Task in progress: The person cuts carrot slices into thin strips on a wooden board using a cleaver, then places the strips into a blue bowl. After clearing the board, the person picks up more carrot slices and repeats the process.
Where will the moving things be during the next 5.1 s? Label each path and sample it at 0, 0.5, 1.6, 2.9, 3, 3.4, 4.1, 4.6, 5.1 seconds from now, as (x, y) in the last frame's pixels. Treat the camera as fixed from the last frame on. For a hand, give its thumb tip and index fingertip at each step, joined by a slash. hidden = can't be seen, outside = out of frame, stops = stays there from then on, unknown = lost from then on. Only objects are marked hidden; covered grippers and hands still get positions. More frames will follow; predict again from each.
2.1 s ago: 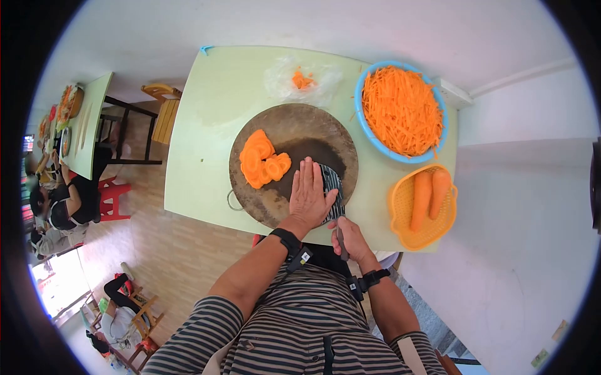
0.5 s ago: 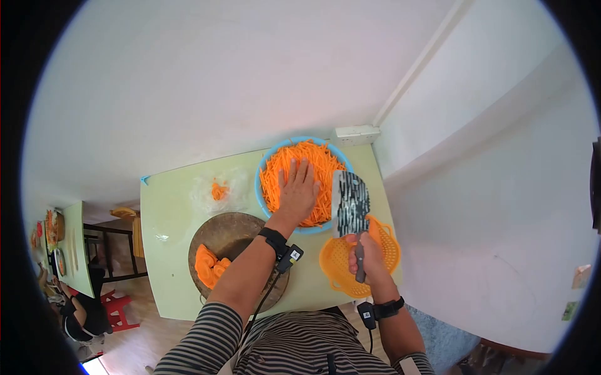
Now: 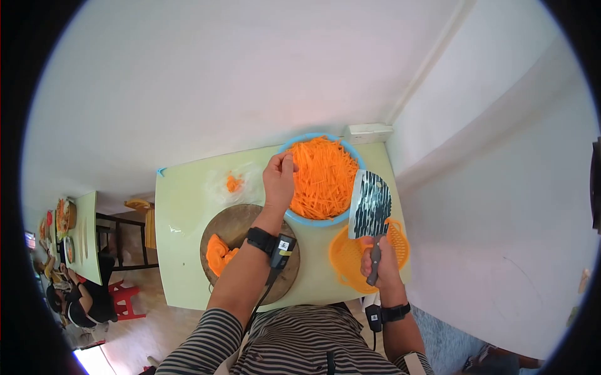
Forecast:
cleaver with patterned blade: (371, 207) (309, 247) (286, 276) (290, 264) (290, 263) (278, 258) (274, 263) (270, 257) (272, 263)
carrot slice: (235, 256) (235, 256) (234, 261) (259, 254) (259, 254) (255, 249) stops
left hand: (291, 156)/(293, 156) (210, 242)/(212, 244) (234, 261)/(235, 254) (269, 261)/(264, 252) (269, 263)/(265, 255) stops
right hand: (384, 235)/(366, 242) (327, 271)/(319, 276) (296, 298)/(300, 304) (300, 283)/(303, 286) (299, 282)/(303, 286) (291, 286)/(298, 279) (285, 288)/(292, 274) (283, 282)/(289, 270) (284, 288)/(290, 275)

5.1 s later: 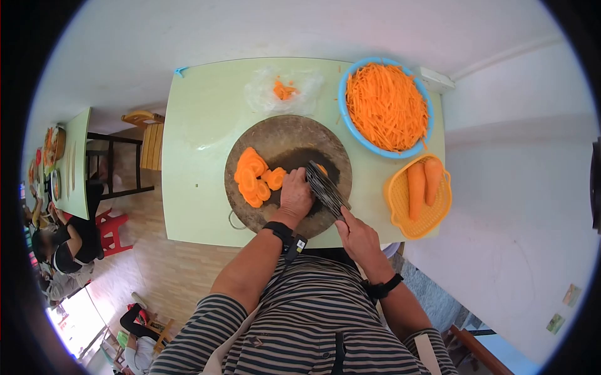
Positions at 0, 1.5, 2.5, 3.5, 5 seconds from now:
cleaver with patterned blade: (325, 191) (325, 189) (323, 184) (322, 186) (315, 179)
right hand: (337, 223)/(343, 208) (339, 220)/(344, 207) (336, 213)/(341, 201) (335, 215)/(340, 203) (330, 208)/(335, 197)

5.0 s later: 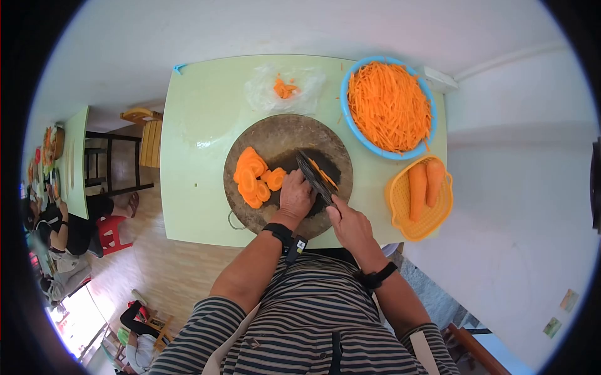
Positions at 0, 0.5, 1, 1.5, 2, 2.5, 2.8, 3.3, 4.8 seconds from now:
right hand: (330, 210)/(335, 199) (330, 210)/(335, 200) (333, 216)/(337, 205) (337, 219)/(341, 208) (336, 220)/(340, 209) (335, 220)/(339, 209) (329, 209)/(334, 199) (333, 217)/(337, 206) (337, 212)/(338, 204)

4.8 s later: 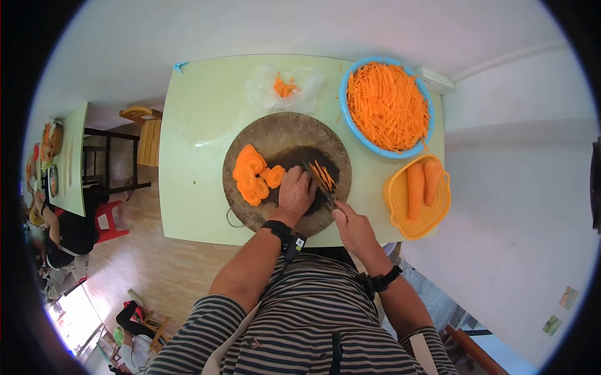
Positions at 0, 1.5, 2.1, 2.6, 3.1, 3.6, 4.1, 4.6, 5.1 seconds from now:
cleaver with patterned blade: (320, 185) (320, 180) (321, 173) (323, 189) (320, 172) (322, 188) (323, 188) (318, 176) (321, 186)

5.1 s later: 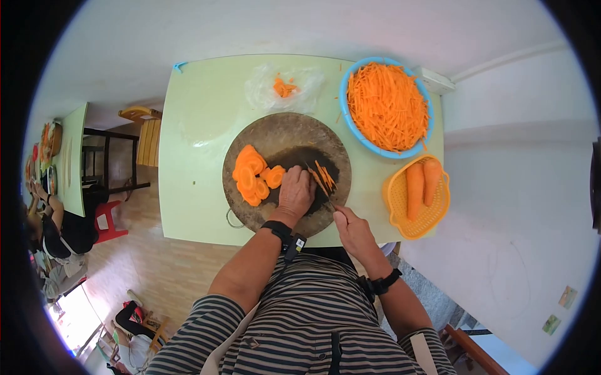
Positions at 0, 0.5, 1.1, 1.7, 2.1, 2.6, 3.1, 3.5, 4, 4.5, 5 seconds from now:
cleaver with patterned blade: (321, 187) (325, 188) (324, 177) (319, 173) (322, 183) (320, 184) (325, 176) (322, 186) (322, 169) (341, 170) (344, 172)
right hand: (336, 212)/(337, 206) (340, 212)/(338, 210) (337, 204)/(333, 205) (332, 200)/(331, 200) (339, 209)/(335, 211) (338, 211)/(335, 211) (342, 203)/(335, 205) (342, 211)/(336, 214) (338, 193)/(330, 200) (359, 196)/(347, 207) (368, 196)/(344, 203)

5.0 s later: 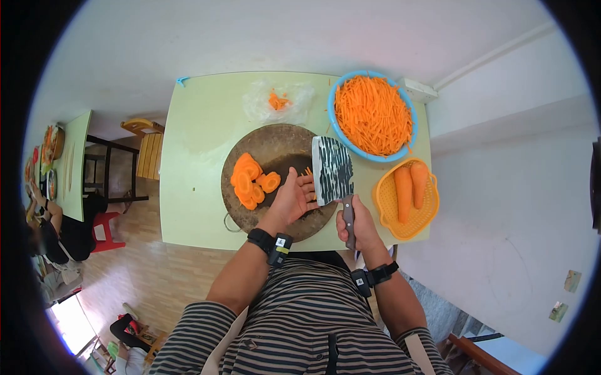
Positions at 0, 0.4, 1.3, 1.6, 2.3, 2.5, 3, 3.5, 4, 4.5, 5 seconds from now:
cleaver with patterned blade: (333, 173) (330, 183) (328, 186) (326, 187) (334, 176) (346, 173) (353, 192) (350, 196) (348, 198) (348, 202) (347, 205)
left hand: (295, 167)/(315, 175) (298, 171)/(319, 175) (301, 170)/(318, 171) (298, 168)/(315, 168) (300, 174)/(306, 181) (299, 175)/(305, 182) (310, 174)/(314, 177) (308, 179)/(305, 178) (303, 184)/(301, 184) (305, 192)/(303, 186) (305, 198)/(303, 186)
right hand: (356, 194)/(335, 203) (355, 202)/(334, 211) (356, 205)/(334, 214) (354, 203)/(332, 214) (359, 197)/(335, 204) (367, 197)/(343, 204) (369, 215)/(352, 221) (366, 218)/(350, 223) (365, 221)/(350, 226) (365, 223)/(350, 230) (364, 228)/(351, 234)

